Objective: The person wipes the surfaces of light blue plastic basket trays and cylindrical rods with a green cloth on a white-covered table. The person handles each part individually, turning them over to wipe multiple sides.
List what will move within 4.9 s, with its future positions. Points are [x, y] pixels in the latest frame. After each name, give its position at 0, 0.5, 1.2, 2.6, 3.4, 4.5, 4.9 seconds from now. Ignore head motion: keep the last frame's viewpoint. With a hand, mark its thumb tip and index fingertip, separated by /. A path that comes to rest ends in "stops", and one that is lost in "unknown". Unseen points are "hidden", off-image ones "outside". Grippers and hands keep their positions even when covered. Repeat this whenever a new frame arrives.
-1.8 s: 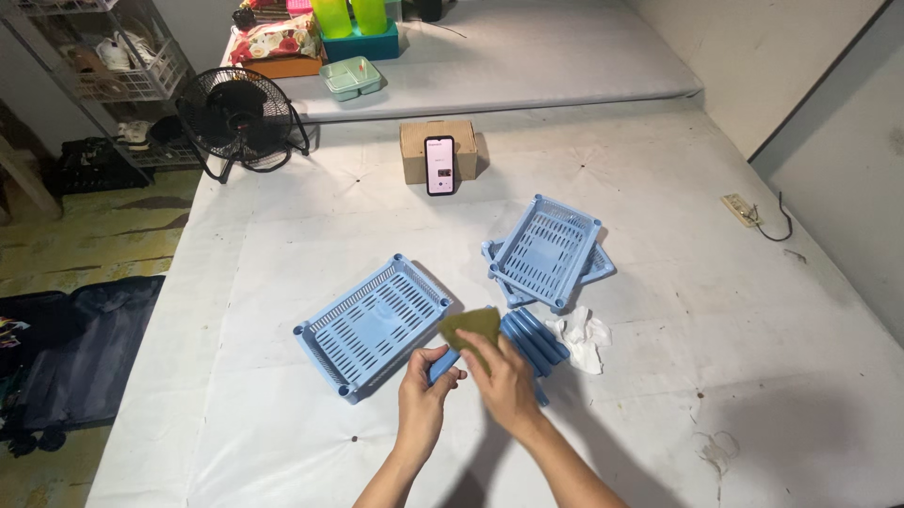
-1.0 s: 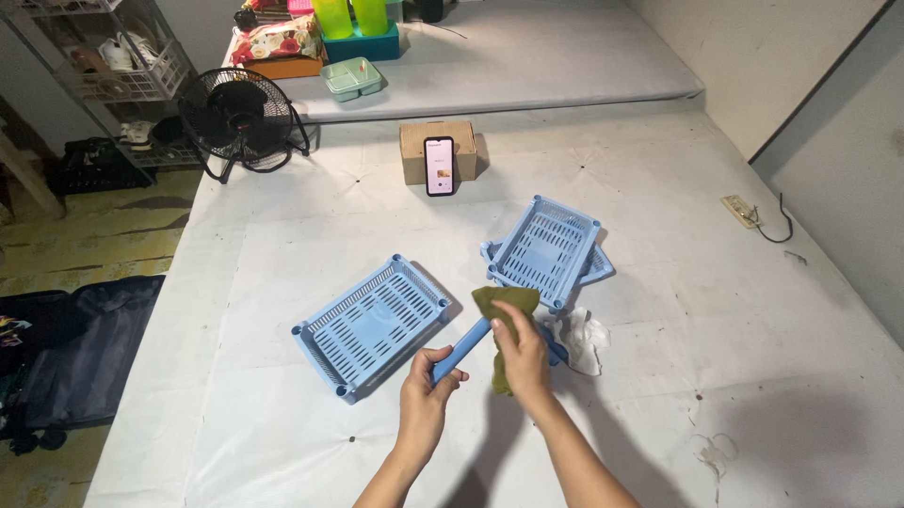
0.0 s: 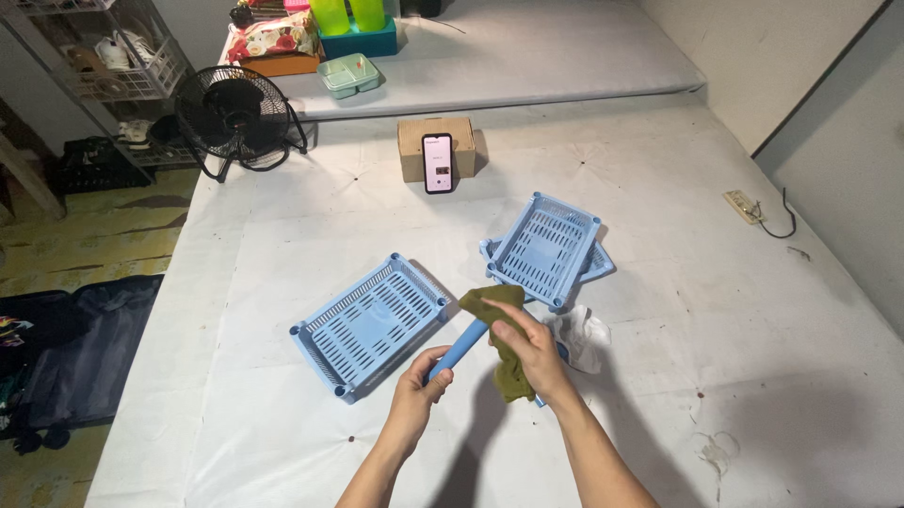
olive green cloth: [503, 332] [516, 342] [500, 315] [467, 335] [494, 311] [501, 307] [476, 327]
left hand: [455, 372]/[457, 356] [463, 376]/[462, 363] [460, 373]/[458, 353] [430, 350]/[454, 359] [432, 358]/[458, 360] [456, 360]/[453, 340] [454, 362]/[455, 344]
right hand: [495, 325]/[485, 303] [527, 305]/[523, 294] [488, 328]/[487, 302] [459, 364]/[451, 331] [484, 330]/[479, 304] [491, 326]/[487, 298] [467, 352]/[460, 324]

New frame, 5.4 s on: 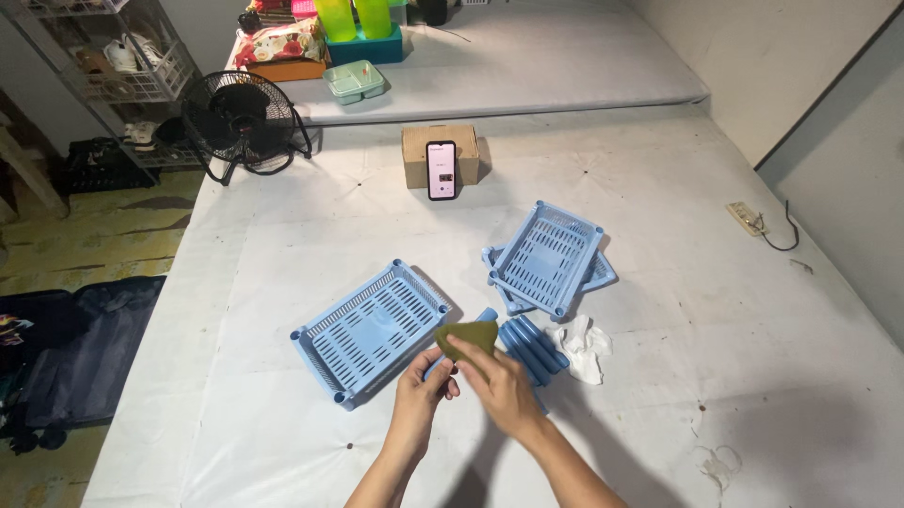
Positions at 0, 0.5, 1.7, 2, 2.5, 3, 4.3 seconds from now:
olive green cloth: [470, 339] [469, 346] [466, 331] [444, 335] [445, 332] [476, 337] [538, 355]
light blue plastic rod: [459, 346] [467, 343] [397, 342] [377, 328] [374, 336] [387, 345] [386, 354]
left hand: [448, 361]/[454, 348] [439, 354]/[455, 363] [388, 362]/[392, 347] [370, 357]/[363, 343] [359, 363]/[359, 346] [402, 352]/[402, 340] [473, 366]/[477, 356]
right hand: [463, 364]/[455, 336] [460, 369]/[453, 337] [453, 337]/[449, 320] [435, 342]/[430, 328] [435, 341]/[432, 326] [464, 346]/[463, 330] [526, 375]/[522, 340]

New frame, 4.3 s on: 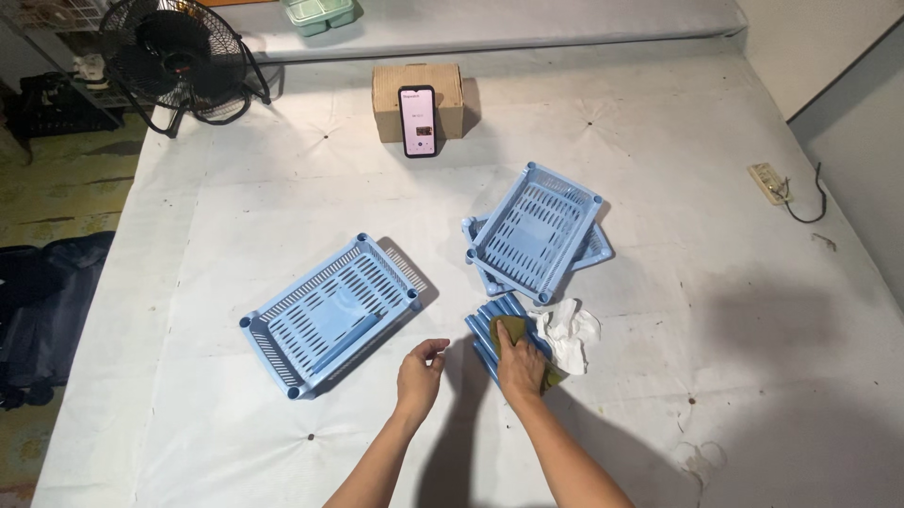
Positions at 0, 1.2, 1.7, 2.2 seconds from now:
olive green cloth: [517, 337] [483, 359] [467, 353] [463, 320]
light blue plastic rod: [489, 346] [462, 335] [415, 340] [443, 349]
left hand: [440, 354]/[446, 343] [452, 352]/[456, 343] [411, 349]/[422, 352] [434, 370]/[443, 355]
right hand: [503, 358]/[501, 321] [467, 351]/[482, 321] [455, 349]/[454, 326] [448, 334]/[447, 308]

